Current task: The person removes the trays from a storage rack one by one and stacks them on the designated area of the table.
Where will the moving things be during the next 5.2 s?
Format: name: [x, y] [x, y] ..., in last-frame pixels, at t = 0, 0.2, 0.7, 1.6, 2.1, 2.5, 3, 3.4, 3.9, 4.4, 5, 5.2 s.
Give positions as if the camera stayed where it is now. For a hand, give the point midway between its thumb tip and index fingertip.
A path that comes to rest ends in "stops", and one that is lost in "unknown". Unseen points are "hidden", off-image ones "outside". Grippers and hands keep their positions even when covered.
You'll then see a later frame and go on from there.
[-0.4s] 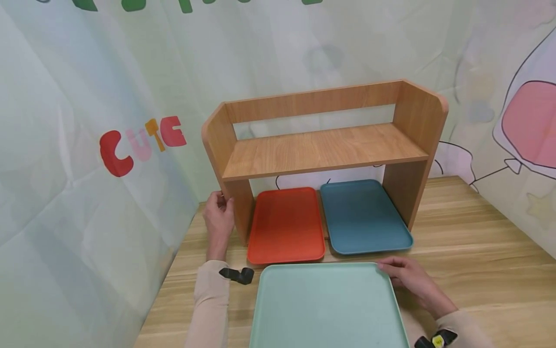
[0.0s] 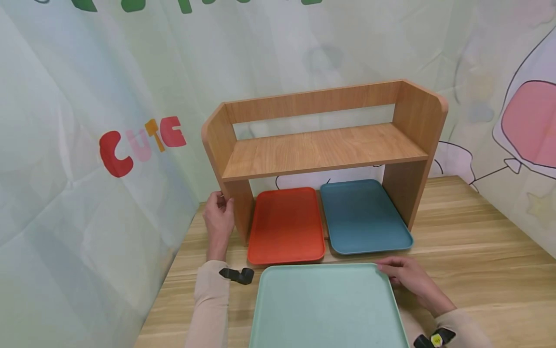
right hand: [364, 264] [365, 264] [366, 266] [380, 251] [403, 247] [402, 245] stops

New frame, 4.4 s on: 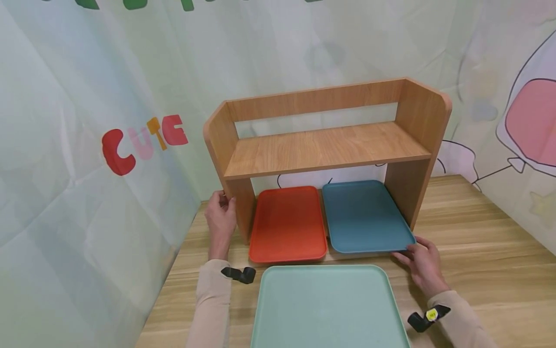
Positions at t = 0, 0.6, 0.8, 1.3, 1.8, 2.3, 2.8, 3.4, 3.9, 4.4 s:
blue tray: [367, 215] [368, 216] [368, 215] [367, 213] [363, 214] [362, 214] [358, 215] [356, 221] [351, 226] [347, 230]

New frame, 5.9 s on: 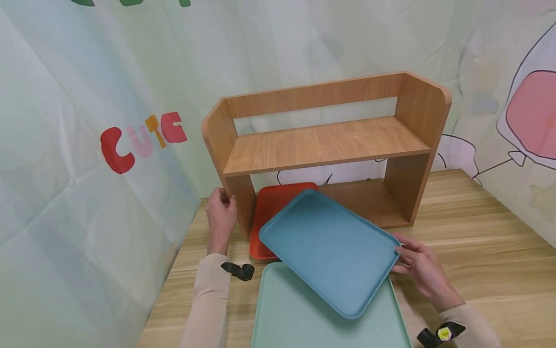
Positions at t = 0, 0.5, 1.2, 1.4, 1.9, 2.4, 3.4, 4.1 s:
blue tray: [330, 249] [328, 256] [326, 261] [326, 261] [326, 264] [325, 271] [324, 281] [326, 292]
right hand: [380, 239] [377, 240] [375, 241] [375, 240] [376, 239] [376, 240] [372, 242] [367, 244]

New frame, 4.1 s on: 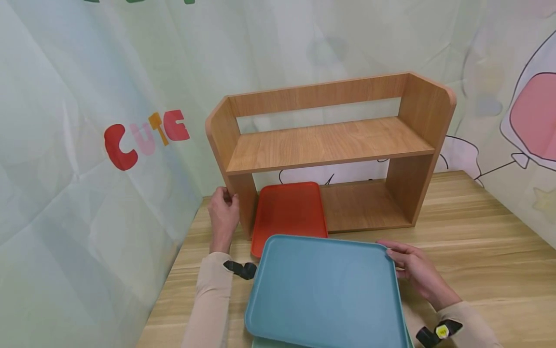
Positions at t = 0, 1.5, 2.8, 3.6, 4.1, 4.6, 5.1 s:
blue tray: [328, 292] [332, 304] stops
right hand: [369, 244] [366, 249] [368, 255] [368, 255] [368, 250] [362, 234] [351, 225]

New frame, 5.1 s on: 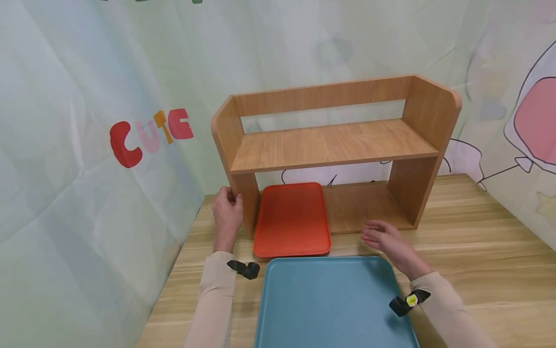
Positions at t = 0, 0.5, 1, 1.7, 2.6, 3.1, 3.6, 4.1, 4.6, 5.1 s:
right hand: [354, 226] [346, 225] [343, 225] [332, 225] [323, 229] [319, 228] [317, 231] [318, 228] stops

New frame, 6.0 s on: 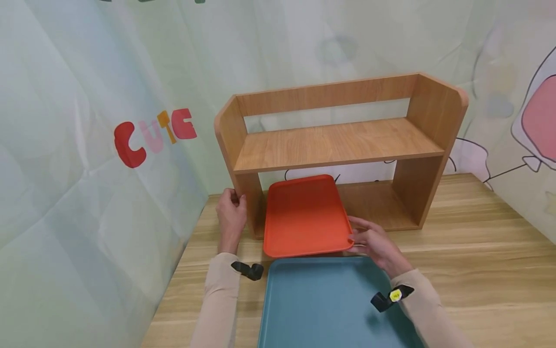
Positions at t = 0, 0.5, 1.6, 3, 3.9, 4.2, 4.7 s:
orange-red tray: [307, 216] [313, 216] [324, 225] [324, 244] [322, 263] [322, 270] [323, 278]
right hand: [338, 226] [346, 227] [362, 234] [363, 238] stops

